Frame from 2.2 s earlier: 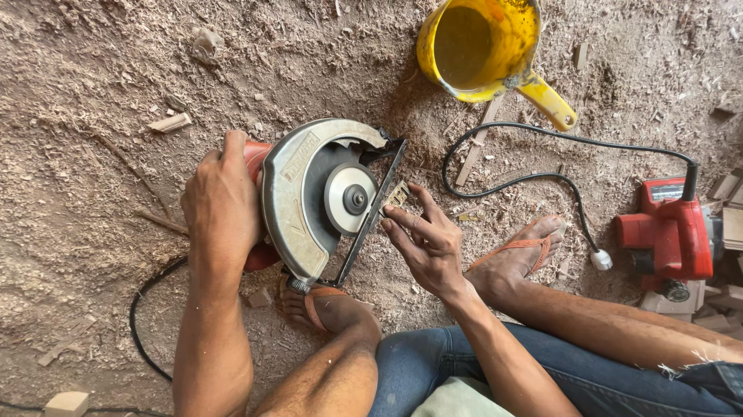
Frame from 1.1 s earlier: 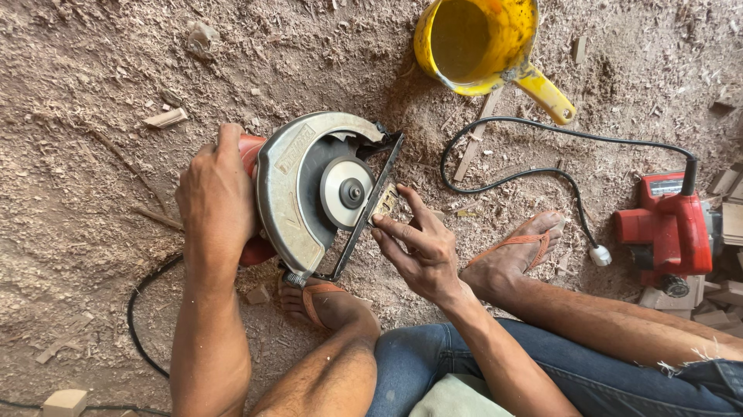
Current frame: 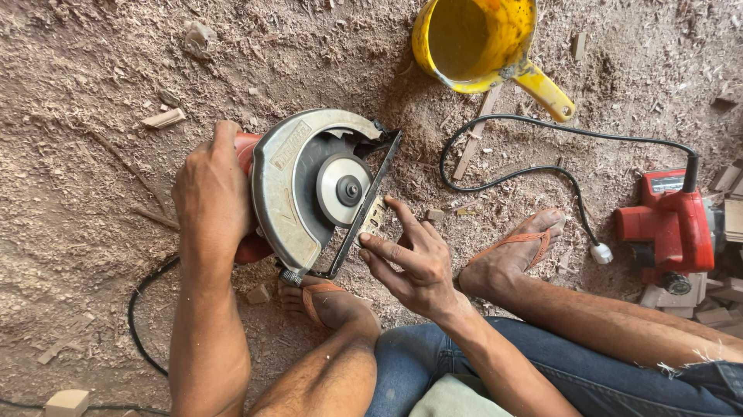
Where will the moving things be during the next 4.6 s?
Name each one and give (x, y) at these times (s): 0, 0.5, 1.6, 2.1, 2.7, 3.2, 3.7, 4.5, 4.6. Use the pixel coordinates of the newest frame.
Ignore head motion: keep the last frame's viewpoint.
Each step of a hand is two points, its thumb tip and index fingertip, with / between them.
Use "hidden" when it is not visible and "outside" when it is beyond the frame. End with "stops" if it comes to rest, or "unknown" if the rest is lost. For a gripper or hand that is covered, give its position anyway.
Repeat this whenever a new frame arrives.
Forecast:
small slotted metal planer blade: (373, 219) (370, 226) (456, 215) (445, 208) (391, 189) (389, 188) (387, 191) (382, 197) (381, 198)
right hand: (365, 255)/(361, 233) (362, 266)/(359, 244) (500, 214)/(478, 213) (488, 213)/(466, 207) (381, 218)/(385, 200) (380, 214)/(383, 195) (378, 219)/(381, 202) (372, 231)/(375, 212) (372, 232)/(375, 212)

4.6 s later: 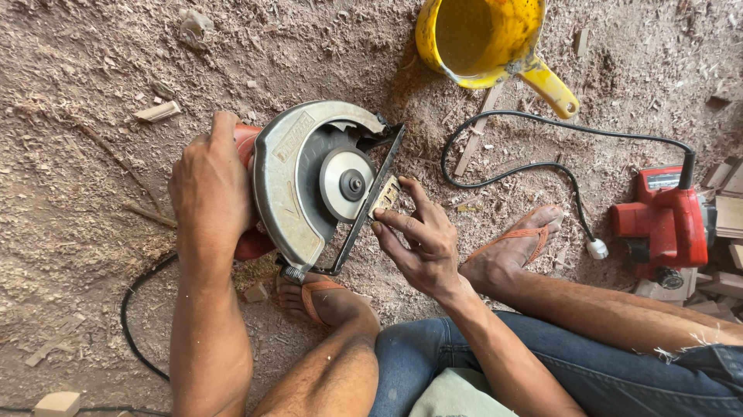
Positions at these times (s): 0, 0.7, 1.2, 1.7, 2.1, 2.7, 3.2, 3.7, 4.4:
small slotted metal planer blade: (385, 196) (382, 207) (376, 214) (373, 220) (369, 226) (365, 232) (414, 223) (465, 214) (407, 193)
left hand: (242, 136)/(241, 135) (245, 138)/(241, 134) (245, 140)/(240, 136) (239, 136)/(239, 136) (235, 137)/(238, 135) (240, 137)/(237, 135) (232, 131)/(232, 129) (229, 134)/(232, 126) (220, 130)/(230, 134)
right hand: (377, 230)/(380, 210) (370, 239)/(373, 219) (367, 247)/(369, 226) (364, 255)/(364, 235) (361, 263)/(361, 240) (360, 269)/(359, 249) (448, 253)/(442, 236) (509, 214)/(470, 212) (406, 220)/(405, 204)

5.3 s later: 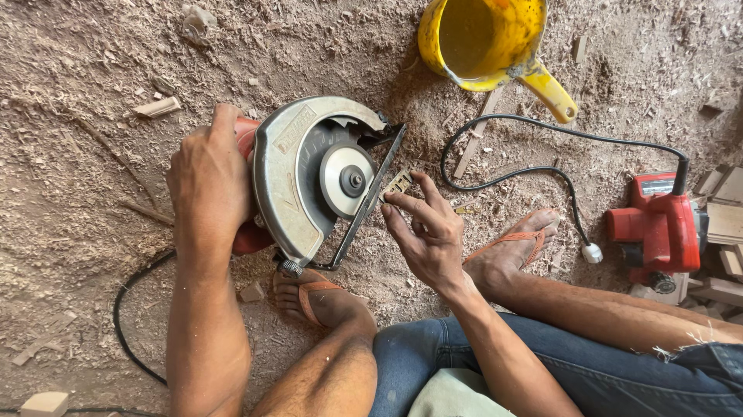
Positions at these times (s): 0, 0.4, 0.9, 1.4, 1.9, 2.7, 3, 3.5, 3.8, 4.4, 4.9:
small slotted metal planer blade: (396, 186) (395, 187) (393, 189) (391, 192) (389, 195) (385, 200) (381, 204) (377, 210) (374, 214) (369, 222) (364, 233)
right hand: (383, 213)/(388, 193) (383, 213)/(387, 194) (382, 216)/(385, 196) (381, 221)/(384, 203) (380, 225)/(382, 207) (375, 231)/(377, 212) (370, 236)/(372, 215) (366, 242)/(367, 224) (364, 246)/(364, 227) (358, 259)/(359, 239) (355, 270)/(353, 249)

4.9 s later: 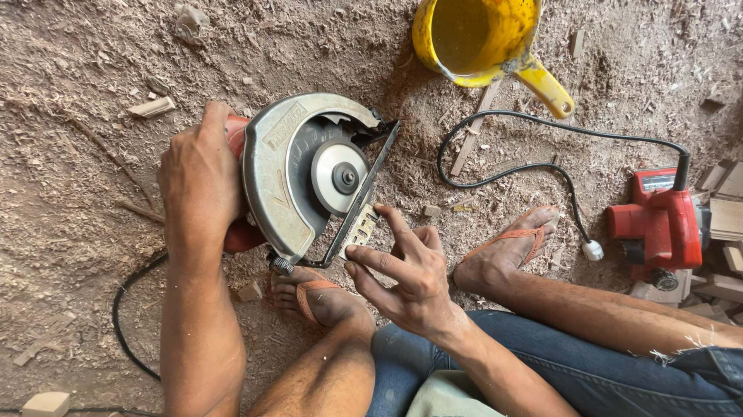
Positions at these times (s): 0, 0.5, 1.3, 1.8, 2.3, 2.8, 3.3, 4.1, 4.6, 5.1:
small slotted metal planer blade: (360, 232) (343, 281) (487, 207) (478, 211) (479, 198) (432, 191) (393, 184) (390, 185) (386, 189) (384, 192)
left hand: (227, 125)/(231, 128) (225, 121)/(231, 122) (227, 124)/(229, 118) (222, 121)/(230, 112) (211, 122)/(216, 122) (220, 121)/(222, 122) (225, 121)/(224, 123) (226, 127)/(227, 123) (223, 127)/(224, 125) (220, 128)/(221, 126)
right hand: (351, 269)/(349, 248) (354, 327)/(344, 310) (532, 216)/(509, 195) (524, 218)/(498, 195) (521, 207)/(499, 191) (426, 204)/(420, 192) (381, 212)/(385, 193) (376, 216)/(379, 199) (377, 221)/(378, 202) (373, 226)/(375, 208)

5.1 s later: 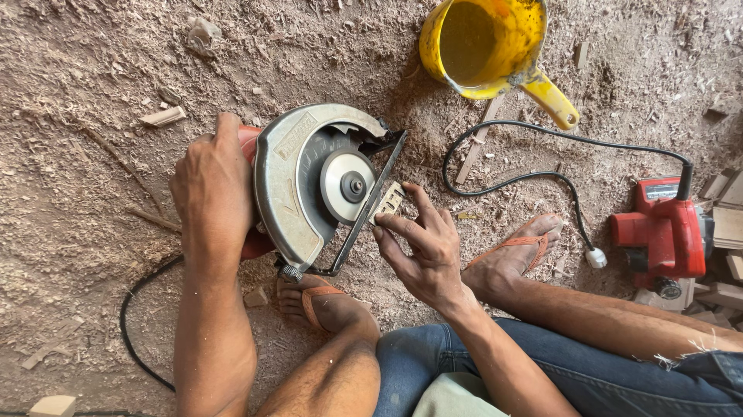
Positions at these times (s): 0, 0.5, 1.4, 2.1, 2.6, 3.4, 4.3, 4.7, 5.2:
red and silver circular saw: (309, 188) (308, 187) (307, 187) (305, 186) (305, 184) (302, 182) (293, 127) stops
small slotted metal planer blade: (388, 202) (384, 206) (377, 217) (369, 227) (364, 235) (348, 256) (462, 235) (411, 228) (385, 234)
left hand: (229, 140)/(230, 138) (228, 139)/(231, 136) (225, 137)/(229, 134) (221, 134)/(227, 139) (219, 135)/(226, 133) (217, 131)/(223, 130) (115, 75)/(129, 92) (381, 274)/(357, 216) (379, 280)/(372, 250)
right hand: (377, 235)/(379, 217) (372, 242)/(374, 220) (365, 249)/(366, 231) (358, 263)/(358, 244) (356, 271)/(354, 251) (341, 298)/(338, 278) (513, 236)/(474, 218) (460, 221)/(425, 212) (433, 208)/(394, 216)

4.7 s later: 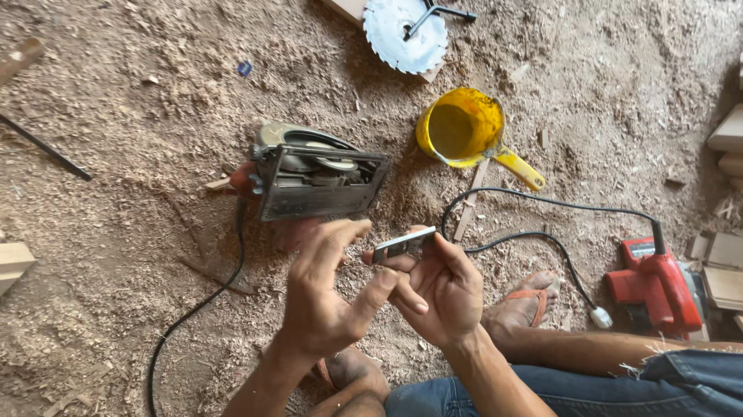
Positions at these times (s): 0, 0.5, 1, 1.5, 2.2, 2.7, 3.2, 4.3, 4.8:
small slotted metal planer blade: (404, 244) (384, 247) (381, 250) (384, 250) (404, 258) (402, 262) (401, 261) (385, 258) (377, 256)
left hand: (380, 271)/(362, 231) (380, 279)/(374, 256) (372, 275)/(371, 257) (379, 272)/(376, 261) (426, 297)/(403, 269) (428, 296)/(404, 270) (428, 298)/(403, 270) (378, 285)/(372, 266) (356, 276)/(351, 252)
right hand: (442, 240)/(413, 229) (419, 229)/(390, 236) (415, 236)/(387, 243) (414, 239)/(383, 241) (410, 235)/(385, 250) (407, 238)/(382, 249) (399, 251)/(377, 251) (411, 251)/(385, 260) (408, 259)/(383, 264)

